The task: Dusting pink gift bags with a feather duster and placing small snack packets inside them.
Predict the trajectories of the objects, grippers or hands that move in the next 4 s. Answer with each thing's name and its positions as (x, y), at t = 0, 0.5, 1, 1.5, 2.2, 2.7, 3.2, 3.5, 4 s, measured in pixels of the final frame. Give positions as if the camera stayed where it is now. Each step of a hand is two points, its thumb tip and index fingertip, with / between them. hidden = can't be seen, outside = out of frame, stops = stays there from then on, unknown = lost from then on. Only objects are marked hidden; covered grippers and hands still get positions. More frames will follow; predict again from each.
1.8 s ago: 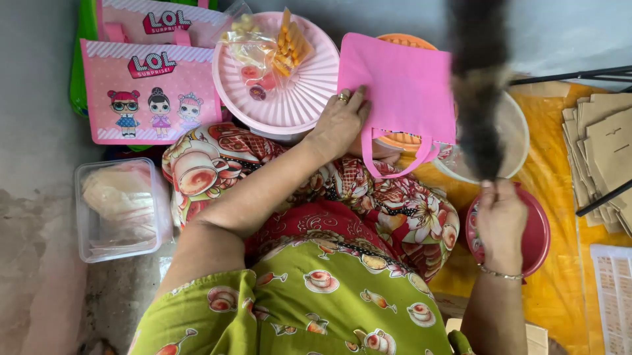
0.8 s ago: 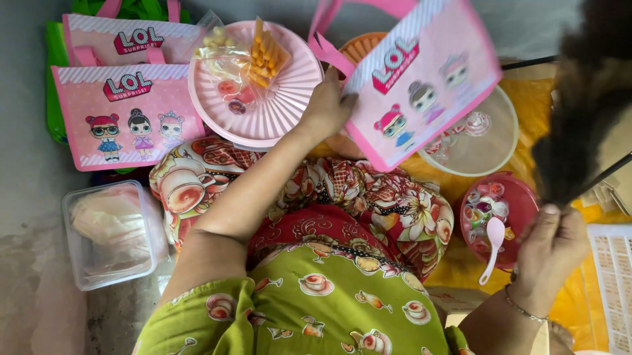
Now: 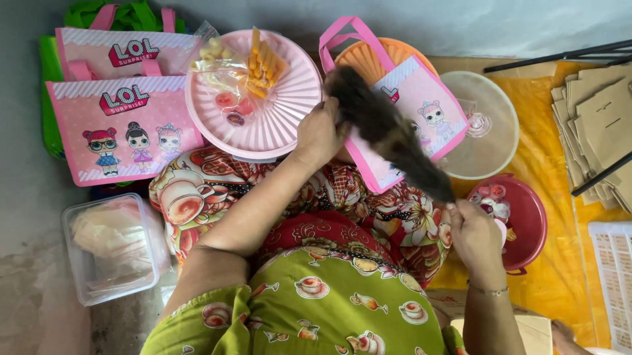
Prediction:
pink LOL gift bag: (413, 116) (413, 112) (385, 137) (387, 72) (390, 68) (387, 80) (411, 84) (393, 79) (395, 84)
feather duster: (393, 133) (385, 131) (415, 103) (517, 99) (402, 118) (500, 102) (381, 99) (480, 106) (467, 106)
left hand: (346, 126)/(336, 112) (341, 124)/(342, 114) (345, 120)/(342, 106) (333, 95)/(331, 93) (342, 126)/(342, 94) (355, 90)/(330, 60) (343, 78)/(343, 70) (349, 77)/(355, 66) (356, 94)/(358, 88)
right hand: (448, 208)/(450, 213) (440, 208)/(440, 207) (450, 201)/(444, 202) (500, 204)/(498, 197) (445, 204)/(443, 196) (465, 196)/(460, 201) (414, 205)/(414, 178) (474, 188)/(480, 171) (447, 187)/(450, 185)

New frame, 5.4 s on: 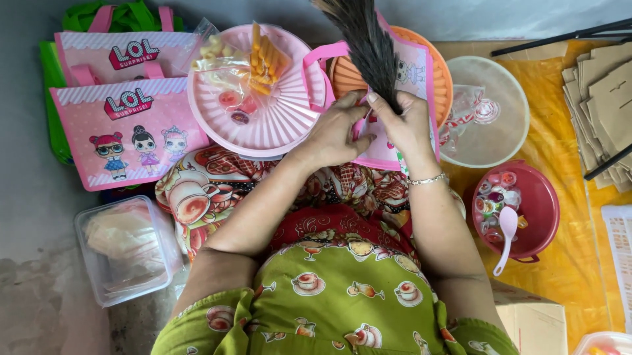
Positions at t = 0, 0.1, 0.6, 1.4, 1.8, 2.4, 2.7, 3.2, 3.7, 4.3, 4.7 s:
pink LOL gift bag: (407, 84) (410, 88) (390, 91) (402, 140) (400, 149) (399, 146) (403, 149) (395, 154) (393, 151) (468, 53) (414, 89)
feather duster: (363, 39) (379, 45) (435, 49) (420, 51) (421, 52) (425, 51) (425, 54) (409, 55) (512, 69) (610, 98) (580, 107)
left hand: (368, 141)/(372, 114) (376, 149)/(380, 116) (379, 158)/(359, 90) (370, 97)/(392, 56) (385, 104)/(369, 72) (379, 83)/(402, 72) (399, 108)/(390, 80) (386, 95)/(387, 69) (379, 100)/(387, 106) (400, 44)/(416, 45) (406, 104)/(388, 114)
right hand: (373, 93)/(376, 106) (373, 96)/(377, 107) (423, 107)/(422, 109) (438, 129)/(435, 118) (432, 134)/(442, 136) (430, 136)/(447, 141) (431, 139)/(442, 132) (422, 143)/(439, 136) (506, 150)/(507, 166) (559, 188)/(560, 213) (541, 200)/(543, 218)

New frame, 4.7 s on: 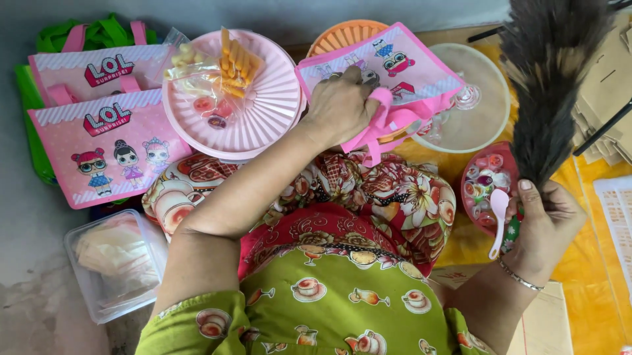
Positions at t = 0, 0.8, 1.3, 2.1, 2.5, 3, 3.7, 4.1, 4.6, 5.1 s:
pink LOL gift bag: (387, 81) (398, 124) (386, 125) (373, 122) (375, 103) (383, 94) (468, 39) (454, 52) (467, 63) (472, 84)
feather duster: (548, 84) (530, 106) (499, 125) (427, 68) (469, 71) (470, 68) (418, 146) (422, 149) (467, 169) (406, 183)
left hand: (381, 96)/(366, 108) (307, 9)/(364, 48) (346, 98)/(355, 80) (367, 96)/(359, 94) (402, 176)/(404, 104) (372, 104)/(377, 98) (420, 44)/(453, 4) (426, 72)/(458, 56) (432, 92)/(464, 82) (439, 121)/(481, 120)
right hand: (521, 179)/(524, 197) (521, 208)/(524, 226) (507, 225)/(519, 227) (415, 133)/(421, 130) (436, 108)/(439, 122) (443, 102)/(446, 106) (436, 206)/(434, 219) (423, 184)/(425, 205) (450, 191)/(441, 206) (411, 211)/(419, 224)

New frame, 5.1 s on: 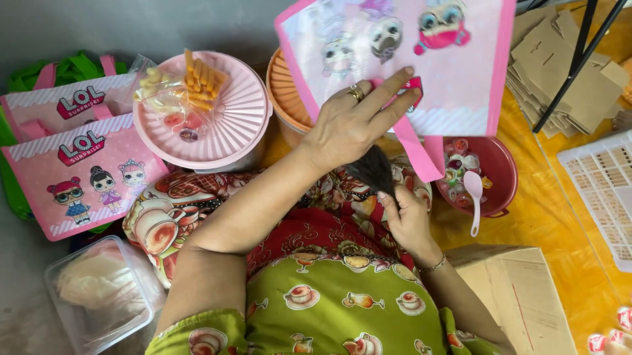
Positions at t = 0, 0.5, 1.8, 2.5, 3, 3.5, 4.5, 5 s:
pink LOL gift bag: (400, 59) (401, 89) (376, 102) (364, 90) (379, 117) (356, 145) (295, 90) (271, 83)
feather duster: (373, 170) (386, 171) (387, 165) (388, 144) (378, 140) (382, 154) (361, 158) (418, 53)
left hand: (381, 98)/(415, 90) (395, 173)/(415, 117) (345, 111)/(367, 95) (322, 100)/(343, 67) (313, 94)/(317, 89) (296, 107)/(294, 117) (245, 70)/(253, 57) (179, 35)/(183, 59)
right hand: (382, 194)/(392, 207) (400, 201)/(400, 211) (401, 205)/(400, 198) (398, 200)/(399, 207) (410, 209)/(410, 203) (445, 215)/(444, 208) (456, 225)/(450, 212) (400, 119)/(397, 114)

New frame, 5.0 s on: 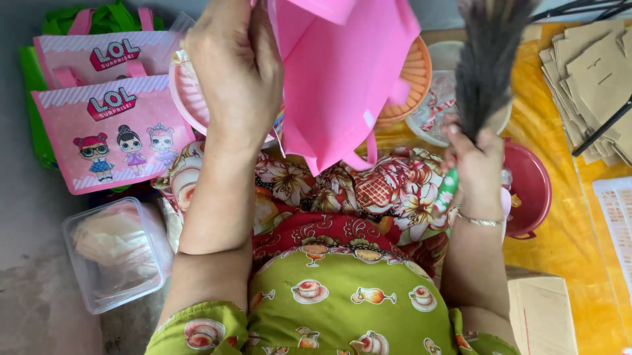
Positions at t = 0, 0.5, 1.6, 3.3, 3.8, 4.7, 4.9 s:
pink LOL gift bag: (341, 74) (321, 84) (368, 42) (409, 76) (388, 96) (407, 84) (423, 80)
feather duster: (489, 59) (442, 35) (456, 101) (440, 128) (444, 137) hidden hidden
left hand: (252, 4)/(252, 33) (243, 25)/(256, 20) outside (369, 8)/(376, 7) (368, 24)/(361, 37) (374, 53)/(393, 38) (402, 55)/(404, 51)
right hand: (451, 127)/(447, 121) (422, 89)/(426, 85) (489, 219)/(474, 222) (438, 123)/(437, 115) (468, 103)/(466, 102) (417, 109)/(400, 103) (392, 92)/(402, 60)

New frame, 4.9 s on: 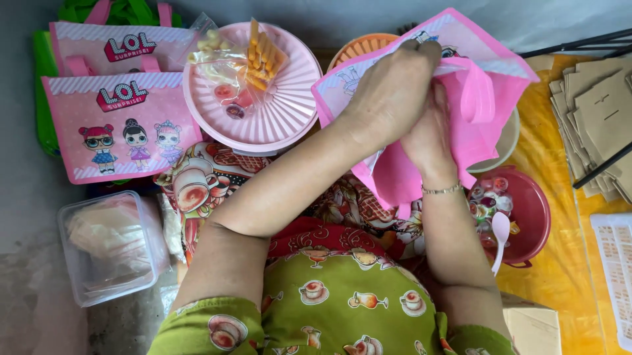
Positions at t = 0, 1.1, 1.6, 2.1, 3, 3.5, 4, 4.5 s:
pink LOL gift bag: (434, 104) (431, 85) (400, 78) (423, 43) (413, 62) (436, 63) (418, 52) (411, 63)
packet of orange snack sticks: (264, 57) (264, 57) (264, 57) (252, 53) (355, 109) (399, 87) (382, 82) (353, 75)
left hand: (417, 78)/(419, 74) (410, 46)/(384, 12) (334, 25)/(346, 11) (346, 101)/(343, 85) (338, 96)/(345, 99) (368, 65)/(371, 53) (358, 89)/(354, 106) (351, 122)/(341, 129)
right hand: (402, 111)/(414, 80) (382, 111)/(387, 81) (364, 112)/(352, 82) (259, 55)/(244, 31) (365, 123)/(343, 82) (389, 61)/(400, 71) (269, 52)/(256, 36) (241, 73)/(237, 41)

